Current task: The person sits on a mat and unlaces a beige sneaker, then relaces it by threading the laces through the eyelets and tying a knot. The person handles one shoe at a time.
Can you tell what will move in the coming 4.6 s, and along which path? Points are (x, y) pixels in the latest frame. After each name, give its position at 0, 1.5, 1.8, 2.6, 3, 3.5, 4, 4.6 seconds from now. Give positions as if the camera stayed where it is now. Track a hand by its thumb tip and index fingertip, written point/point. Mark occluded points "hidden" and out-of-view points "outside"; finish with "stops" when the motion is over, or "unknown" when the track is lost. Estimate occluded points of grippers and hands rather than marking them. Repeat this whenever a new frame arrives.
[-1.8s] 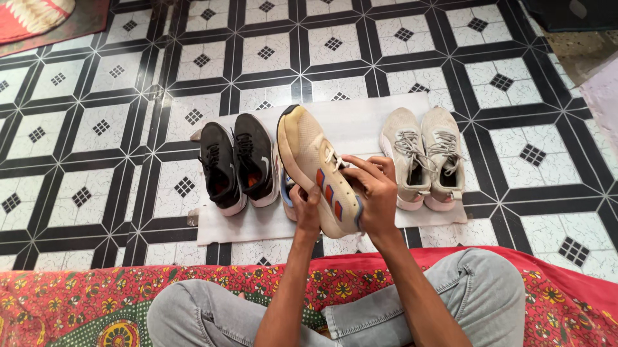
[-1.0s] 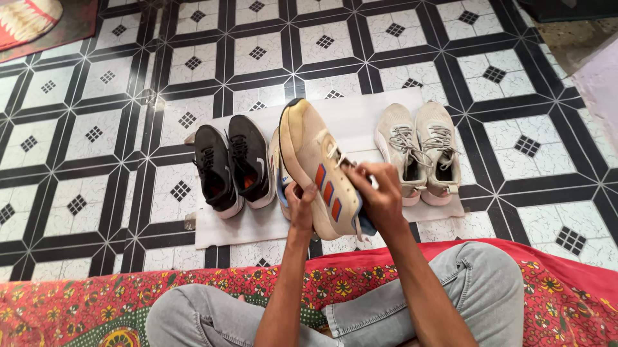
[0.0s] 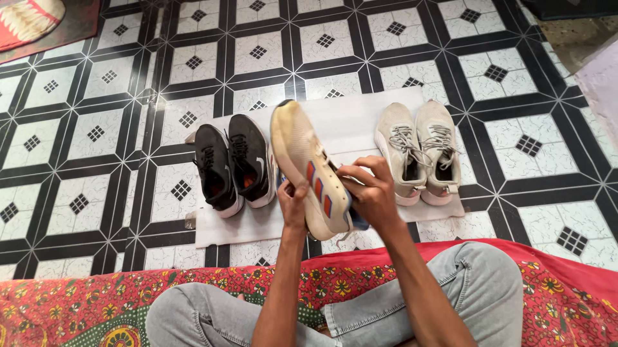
beige sneaker with orange stripes: (309, 171) (301, 182) (295, 187) (291, 185) (289, 185) (302, 187) (290, 179) (295, 187)
white shoelace: (323, 155) (326, 170) (319, 183) (314, 181) (309, 178) (325, 181) (321, 175) (323, 187)
left hand: (307, 182)/(310, 172) (318, 211)/(309, 182) (313, 206)/(304, 180) (302, 198)/(300, 180) (297, 199)/(296, 181) (306, 201)/(297, 176) (299, 191)/(298, 179) (302, 196)/(304, 178)
right hand: (343, 184)/(337, 175) (340, 169)/(339, 162) (341, 192)/(339, 185) (337, 187)/(335, 178) (356, 175)/(355, 174) (337, 182)/(340, 173) (352, 195)/(346, 195) (345, 192)/(348, 183)

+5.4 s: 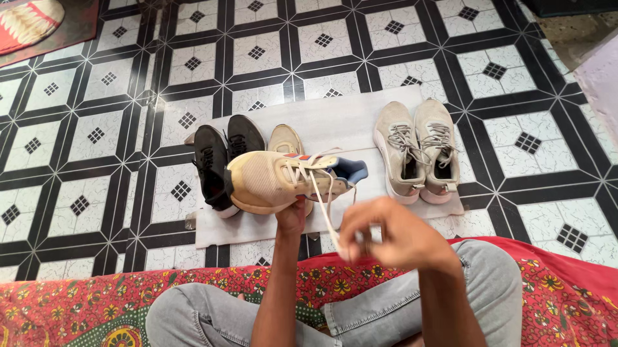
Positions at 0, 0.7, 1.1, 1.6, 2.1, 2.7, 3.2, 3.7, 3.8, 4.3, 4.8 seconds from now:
beige sneaker with orange stripes: (288, 181) (292, 183) (297, 184) (289, 180) (304, 188) (305, 178) (305, 175) (296, 175) (293, 175) (291, 175) (293, 169)
white shoelace: (317, 191) (314, 175) (322, 175) (313, 183) (332, 190) (332, 173) (327, 170) (307, 163) (303, 163) (299, 170) (313, 166)
left hand: (285, 190)/(289, 180) (298, 193)/(298, 178) (301, 192)/(300, 175) (288, 189)/(288, 174) (308, 200)/(307, 184) (304, 194)/(308, 182) (305, 203)/(303, 178) (292, 197)/(294, 172) (286, 199)/(293, 173) (276, 192)/(295, 168) (301, 199)/(303, 176)
right hand: (363, 251)/(350, 253) (325, 180)/(330, 178) (335, 181)/(336, 178) (321, 224)/(329, 225) (346, 181)/(344, 162) (353, 171)/(343, 158) (349, 176)/(338, 171) (375, 172)/(366, 170) (399, 162)/(391, 157) (322, 199)/(320, 182) (320, 185)/(324, 173)

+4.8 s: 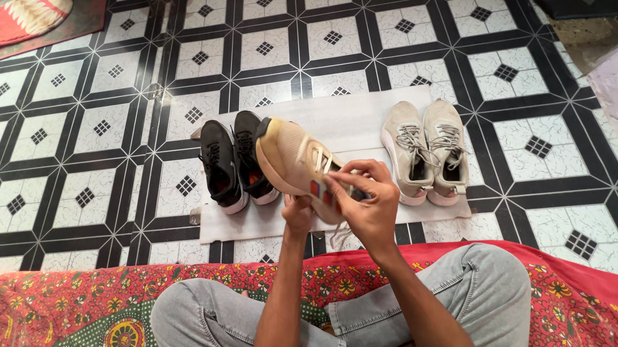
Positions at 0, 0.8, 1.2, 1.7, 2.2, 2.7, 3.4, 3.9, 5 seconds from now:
beige sneaker with orange stripes: (299, 166) (305, 184) (315, 185) (303, 182) (287, 174) (281, 167) (285, 169) (283, 174) (284, 174)
white shoelace: (322, 164) (330, 182) (340, 187) (330, 177) (321, 167) (299, 178) (301, 183) (297, 175) (292, 206)
left hand: (307, 197)/(309, 173) (312, 196)/(290, 176) (321, 194)/(303, 174) (318, 192)/(299, 172) (308, 185)/(301, 171) (304, 197)/(302, 182) (306, 191)/(301, 174) (280, 188)/(287, 174) (292, 188)/(296, 180)
right hand: (328, 182)/(332, 170) (354, 194)/(345, 185) (346, 194)/(354, 200) (332, 191)/(342, 204) (333, 199)/(339, 206) (311, 245)/(298, 223) (333, 219)/(317, 214) (378, 177)/(366, 183) (340, 315)/(344, 312)

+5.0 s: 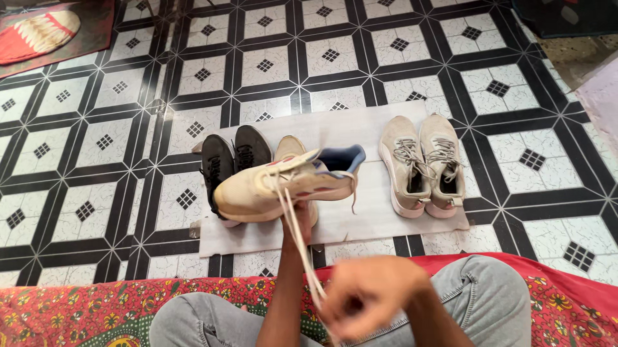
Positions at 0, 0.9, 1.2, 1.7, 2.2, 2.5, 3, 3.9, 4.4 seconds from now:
beige sneaker with orange stripes: (284, 184) (292, 184) (288, 182) (303, 180) (321, 185) (314, 181) (316, 185) (267, 179) (277, 173)
white shoelace: (293, 217) (302, 202) (308, 224) (305, 167) (335, 190) (330, 205) (383, 230) (321, 202) (310, 162)
left hand: (292, 199)/(296, 190) (305, 205)/(300, 193) (299, 202)/(295, 192) (288, 194)/(304, 176) (301, 194)/(326, 184) (293, 195)/(318, 182) (290, 197)/(308, 187) (244, 189)/(264, 165) (256, 186)/(265, 162)
right hand: (340, 327)/(344, 323) (318, 257)/(330, 268) (388, 345)/(384, 324) (365, 182)/(362, 167) (355, 179)/(354, 178) (349, 224)/(351, 206) (603, 204)/(547, 228) (382, 262)/(366, 257) (376, 165)/(357, 151)

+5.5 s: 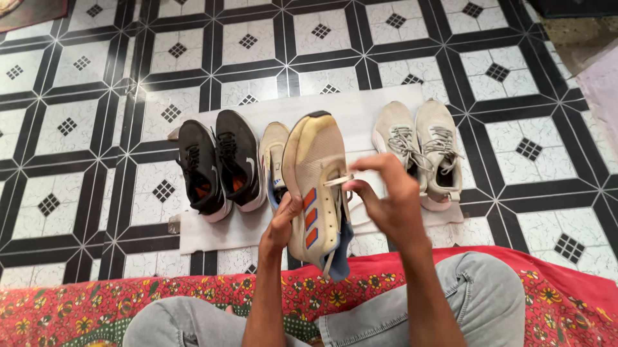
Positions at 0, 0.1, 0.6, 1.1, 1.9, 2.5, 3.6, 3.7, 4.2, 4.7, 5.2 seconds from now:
beige sneaker with orange stripes: (317, 189) (316, 187) (311, 189) (313, 190) (315, 187) (321, 191) (328, 187) (327, 183) (325, 185) (329, 196) (326, 197)
white shoelace: (338, 181) (337, 178) (335, 193) (355, 178) (346, 176) (362, 193) (350, 165) (348, 160) (344, 162) (358, 177) (352, 175)
left hand: (297, 195)/(317, 190) (296, 196)/(319, 189) (292, 200)/(307, 186) (298, 197)/(313, 191) (298, 194)/(311, 186) (303, 206)/(317, 187) (314, 181)/(336, 183) (311, 181)/(334, 182) (305, 183)/(329, 179) (310, 191)/(329, 195) (306, 190)/(328, 193)
right hand: (349, 185)/(354, 169) (349, 186)/(357, 159) (372, 185)/(367, 186) (413, 174)/(409, 175) (374, 172)/(369, 163) (417, 180)/(424, 185) (356, 185)/(353, 172) (355, 177)/(353, 161) (354, 168)/(352, 161) (369, 157)/(366, 169) (356, 173)/(359, 169)

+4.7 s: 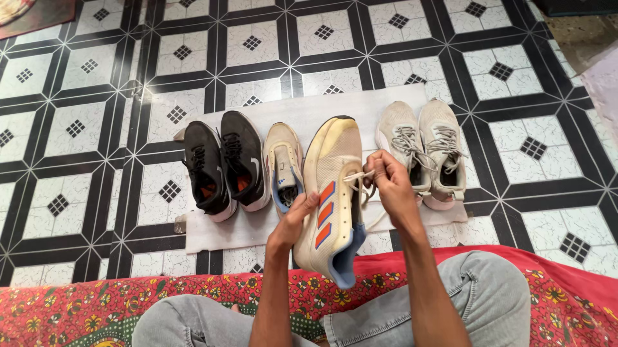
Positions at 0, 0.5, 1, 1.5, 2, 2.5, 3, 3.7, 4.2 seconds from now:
beige sneaker with orange stripes: (331, 198) (328, 199) (341, 207) (328, 193) (317, 176) (286, 176) (300, 177) (311, 177) (297, 173)
white shoelace: (360, 179) (354, 177) (371, 176) (349, 174) (343, 189) (291, 208) (314, 173) (329, 185) (326, 185)
left hand: (313, 193)/(332, 197) (309, 192)/(331, 195) (327, 196)/(347, 202) (308, 191)/(333, 192) (311, 203)/(311, 177) (271, 197)/(283, 180) (286, 196)/(301, 174) (301, 200)/(312, 181) (294, 200)/(302, 188)
right hand: (371, 159)/(368, 171) (359, 175)/(361, 171) (395, 153)/(394, 149) (365, 170)/(369, 158) (354, 195)/(351, 191) (356, 177)/(356, 171) (347, 182)/(338, 163) (345, 182)/(342, 176) (345, 205)/(338, 194)

